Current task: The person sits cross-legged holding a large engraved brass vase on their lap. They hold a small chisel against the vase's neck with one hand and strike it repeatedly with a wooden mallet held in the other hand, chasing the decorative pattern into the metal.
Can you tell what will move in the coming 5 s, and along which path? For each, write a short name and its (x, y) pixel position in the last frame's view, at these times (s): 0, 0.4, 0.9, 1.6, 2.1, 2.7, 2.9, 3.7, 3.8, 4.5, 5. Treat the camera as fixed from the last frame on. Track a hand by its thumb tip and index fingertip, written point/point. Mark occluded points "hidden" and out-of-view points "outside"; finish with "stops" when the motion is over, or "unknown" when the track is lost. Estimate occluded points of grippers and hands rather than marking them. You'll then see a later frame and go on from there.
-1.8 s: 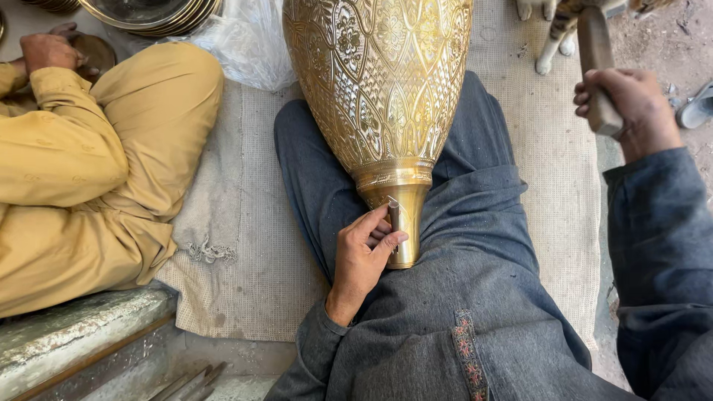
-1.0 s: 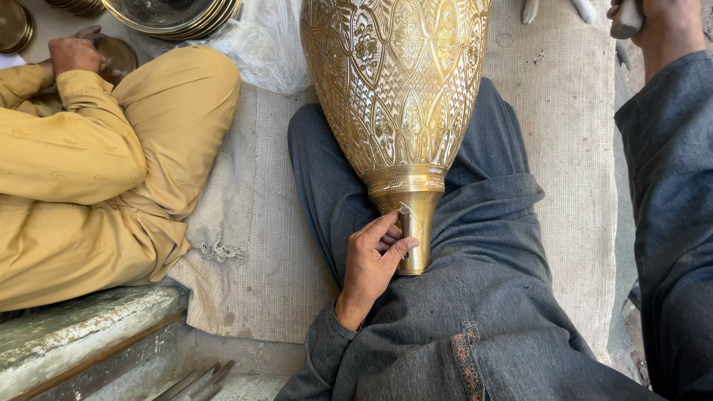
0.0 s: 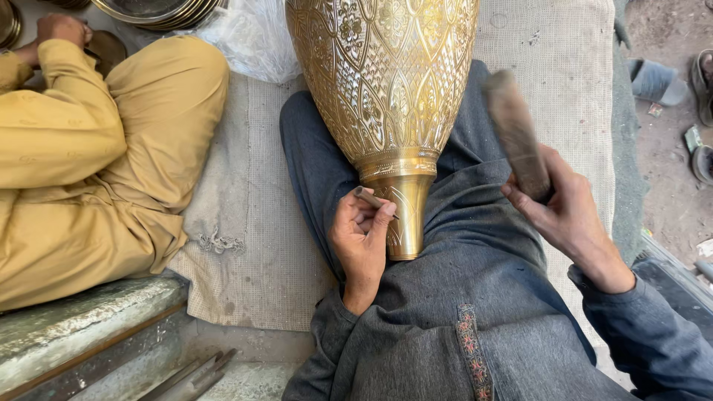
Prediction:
small metal chisel: (374, 200) (378, 184) (358, 190) (382, 184) (380, 182) (383, 182) (383, 181) (386, 182) (387, 181) (390, 182) (394, 185)
wooden mallet stick: (521, 145) (488, 178) (495, 172) (522, 148) (447, 103) (490, 117) (455, 123) (490, 124) (454, 128) (454, 132) (505, 143)
left hand: (391, 205)/(374, 190) (389, 189)/(374, 169) (372, 190)/(355, 177) (395, 185)/(375, 165) (395, 184)/(377, 165) (397, 185)/(378, 164) (398, 185)/(379, 164) (402, 185)/(378, 161) (403, 185)/(381, 162) stops
right hand: (508, 193)/(521, 156) (485, 217)/(495, 175) (487, 202)/(498, 172) (528, 187)/(532, 128) (442, 132)/(409, 81) (436, 153)/(393, 120) (430, 143)/(386, 124) (438, 151)/(401, 124) (444, 151)/(403, 129) (433, 165)/(404, 131) (460, 171)/(433, 128)

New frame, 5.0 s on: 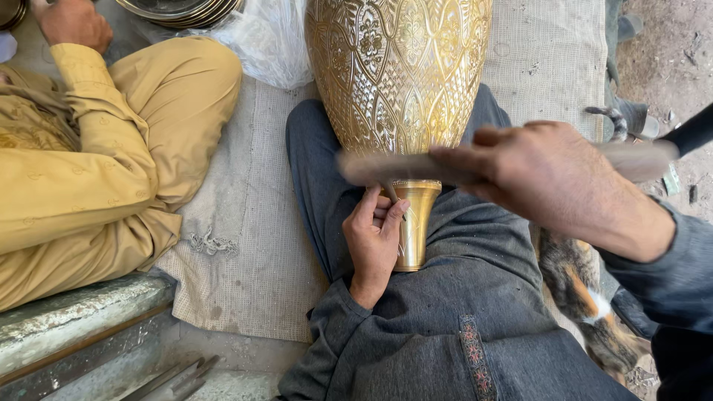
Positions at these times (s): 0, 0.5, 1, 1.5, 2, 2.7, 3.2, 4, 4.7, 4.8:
small metal chisel: (393, 197) (396, 202) (400, 200) (402, 202) (406, 203) (399, 202) (407, 200) stops
wooden mallet stick: (507, 164) (519, 171) (522, 172) (522, 176) (526, 176) (507, 144) (511, 160) (536, 163) (514, 160) (520, 164)
left hand: (407, 202)/(386, 175) (409, 205)/(390, 179) (411, 207)/(393, 179) (414, 209)/(397, 180) (417, 210)/(402, 181) (411, 207)/(395, 183) (417, 210)/(403, 183) stops
right hand: (461, 188)/(438, 144) (468, 192)/(451, 151) (473, 198)/(465, 155) (476, 202)/(465, 159) (486, 201)/(475, 154) (493, 166)/(505, 138) (488, 172)/(484, 148) (501, 173)/(500, 153) (490, 184)/(489, 154) (496, 184)/(495, 160)

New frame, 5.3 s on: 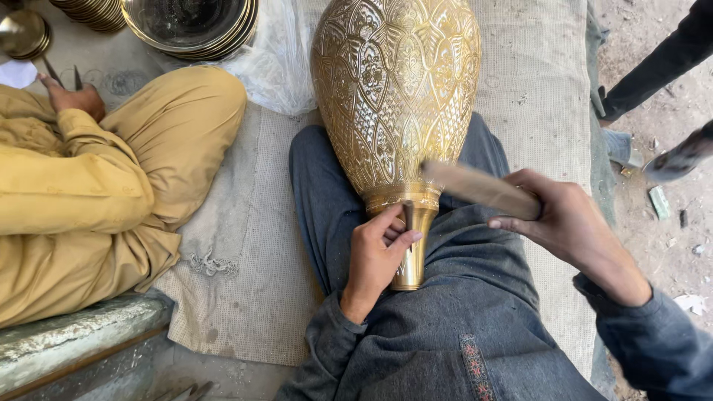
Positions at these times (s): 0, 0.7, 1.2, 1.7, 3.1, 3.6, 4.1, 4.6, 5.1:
small metal chisel: (409, 219) (396, 208) (419, 212) (421, 212) (411, 210) (399, 216) (410, 216) stops
wooden mallet stick: (510, 199) (546, 205) (532, 203) (535, 188) (532, 166) (517, 196) (529, 209) (518, 200) (524, 207)
left hand: (421, 231)/(409, 199) (403, 218)/(402, 189) (419, 227)/(428, 195) (422, 229)/(430, 195) (416, 230)/(417, 194) (406, 229)/(406, 200) (414, 234)/(416, 198) stops
right hand: (492, 222)/(503, 186) (487, 236)/(493, 218) (512, 233)/(534, 181) (518, 238)/(526, 191) (513, 224)/(522, 155) (513, 234)/(519, 171) (513, 236)/(505, 183) (511, 224)/(502, 167) (506, 234)/(492, 180)

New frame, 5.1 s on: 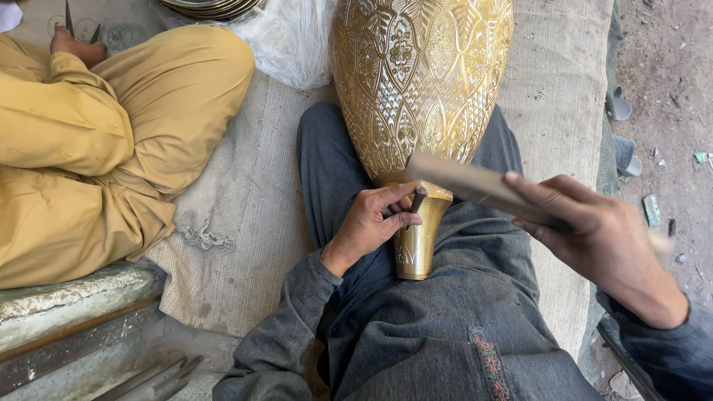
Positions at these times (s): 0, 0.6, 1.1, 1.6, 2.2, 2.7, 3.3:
small metal chisel: (417, 203) (412, 207) (409, 209) (403, 211) (398, 208) (379, 206) (391, 205)
wooden mallet stick: (537, 204) (550, 215) (550, 208) (551, 196) (499, 158) (530, 160) (496, 142)
left hand: (419, 221)/(424, 186) (417, 222)/(417, 188) (414, 222)/(415, 189) (413, 225)/(410, 206) (410, 224)/(406, 201) (393, 211)/(380, 190) (404, 210)/(392, 188)
right hand: (514, 229)/(508, 174) (516, 232)/(498, 175) (505, 224)/(491, 173) (511, 219)/(486, 173) (486, 200)/(463, 156) (497, 184)/(483, 131) (473, 169)/(445, 128)

